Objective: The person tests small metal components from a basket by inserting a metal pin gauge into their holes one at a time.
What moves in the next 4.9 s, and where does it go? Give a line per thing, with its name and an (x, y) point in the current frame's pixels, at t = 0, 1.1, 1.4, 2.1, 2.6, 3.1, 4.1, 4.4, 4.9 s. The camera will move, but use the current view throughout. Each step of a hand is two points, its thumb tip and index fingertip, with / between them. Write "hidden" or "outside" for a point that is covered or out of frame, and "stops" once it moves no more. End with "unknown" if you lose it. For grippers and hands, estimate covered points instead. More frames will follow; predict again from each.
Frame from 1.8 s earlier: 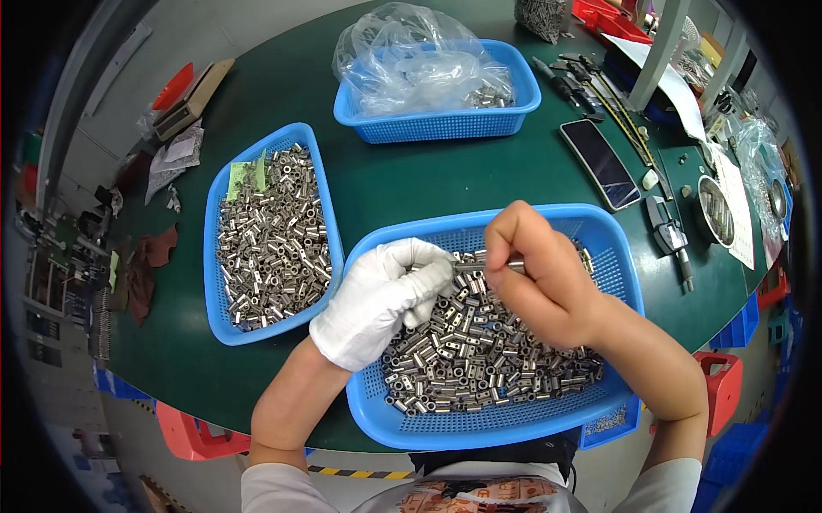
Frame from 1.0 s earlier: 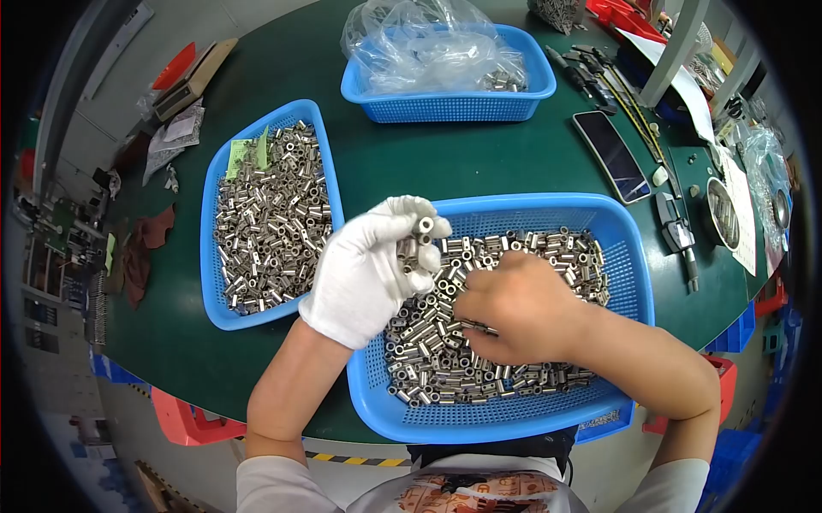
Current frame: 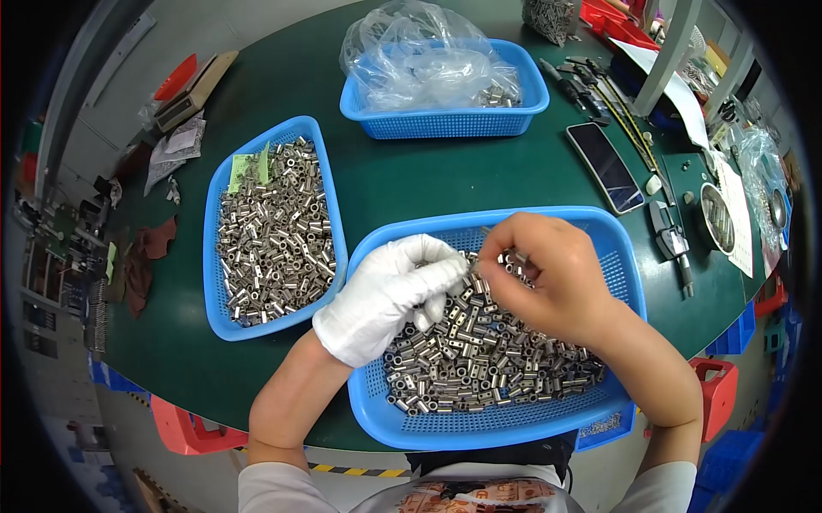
metal pin gauge: hidden (520, 255) (513, 255) (498, 254) (495, 267) (506, 262) (493, 230) (490, 222) (497, 252)
handful of small metal sleeves: (423, 271) (413, 292) (412, 274) (422, 296) (423, 300) (421, 299) (420, 280) (426, 308) (421, 297)
left hand: (458, 256)/(458, 268) (440, 248)/(446, 254) (421, 236)/(431, 239) (452, 252)/(461, 265) (460, 262)/(459, 269) (453, 258)/(458, 262) (423, 241)/(438, 246) (468, 267)/(465, 273) (450, 251)/(454, 264)
right hand: (496, 267)/(497, 257) (504, 259)/(496, 237) (510, 301)/(511, 290) (502, 261)/(494, 233) (507, 270)/(498, 248) (488, 267)/(485, 242) (478, 309)/(483, 293) (488, 277)/(496, 267) (494, 269)/(486, 250)

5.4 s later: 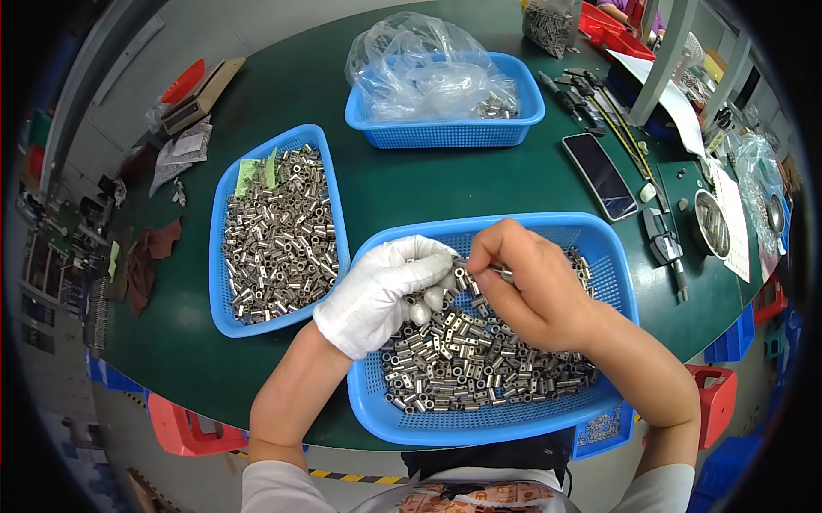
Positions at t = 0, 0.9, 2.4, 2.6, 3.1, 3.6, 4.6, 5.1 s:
metal pin gauge: (488, 268) hidden (501, 257) (496, 248) (484, 229) (488, 262) (472, 307) (470, 280)
handful of small metal sleeves: (417, 295) (406, 263) (416, 294) (408, 269) (421, 295) (421, 292) (412, 269) (410, 273)
left hand: (443, 254)/(449, 265) (400, 229)/(420, 235) (442, 252)/(448, 262) (409, 236)/(428, 239) (445, 258)/(452, 263) (438, 244)/(449, 262) (406, 235)/(428, 239) (417, 242)/(434, 238)
right hand: (486, 279)/(478, 256) (483, 296)/(486, 288) (492, 268)/(485, 242) (487, 317)/(484, 309) (476, 279)/(493, 264) (489, 271)/(488, 252) (485, 310)/(486, 305) (480, 317)/(484, 310)

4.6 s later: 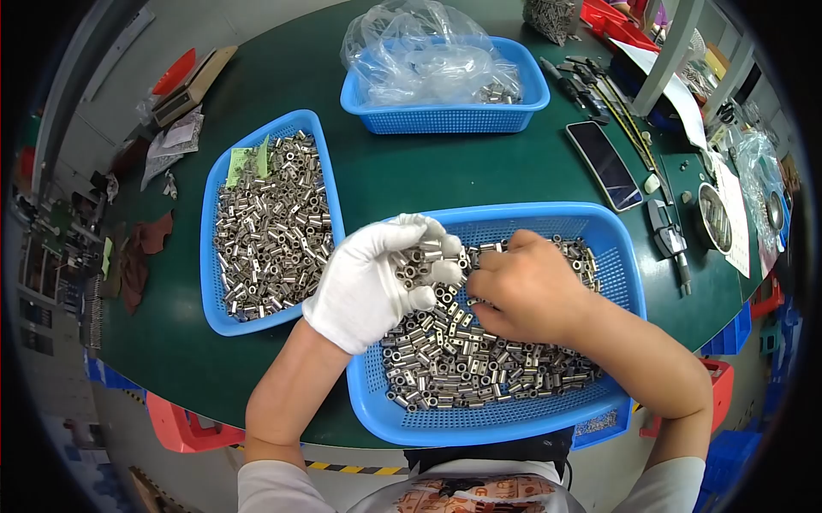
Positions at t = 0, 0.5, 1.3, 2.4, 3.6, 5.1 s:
metal pin gauge: (478, 301) (477, 274) (472, 210) (487, 267) (494, 227) hidden
handful of small metal sleeves: (416, 263) (414, 267) (422, 290) (426, 296) (425, 301) (411, 257)
left hand: (410, 226)/(433, 230) (421, 233)/(439, 229) (436, 239)/(459, 249) (459, 250)/(463, 268) (464, 255)/(467, 271) (402, 229)/(431, 220)
right hand: (491, 304)/(492, 299) (485, 311)/(489, 303) (464, 262)/(469, 239) (483, 278)/(479, 252) (487, 276)/(497, 264) (472, 325)/(470, 311)

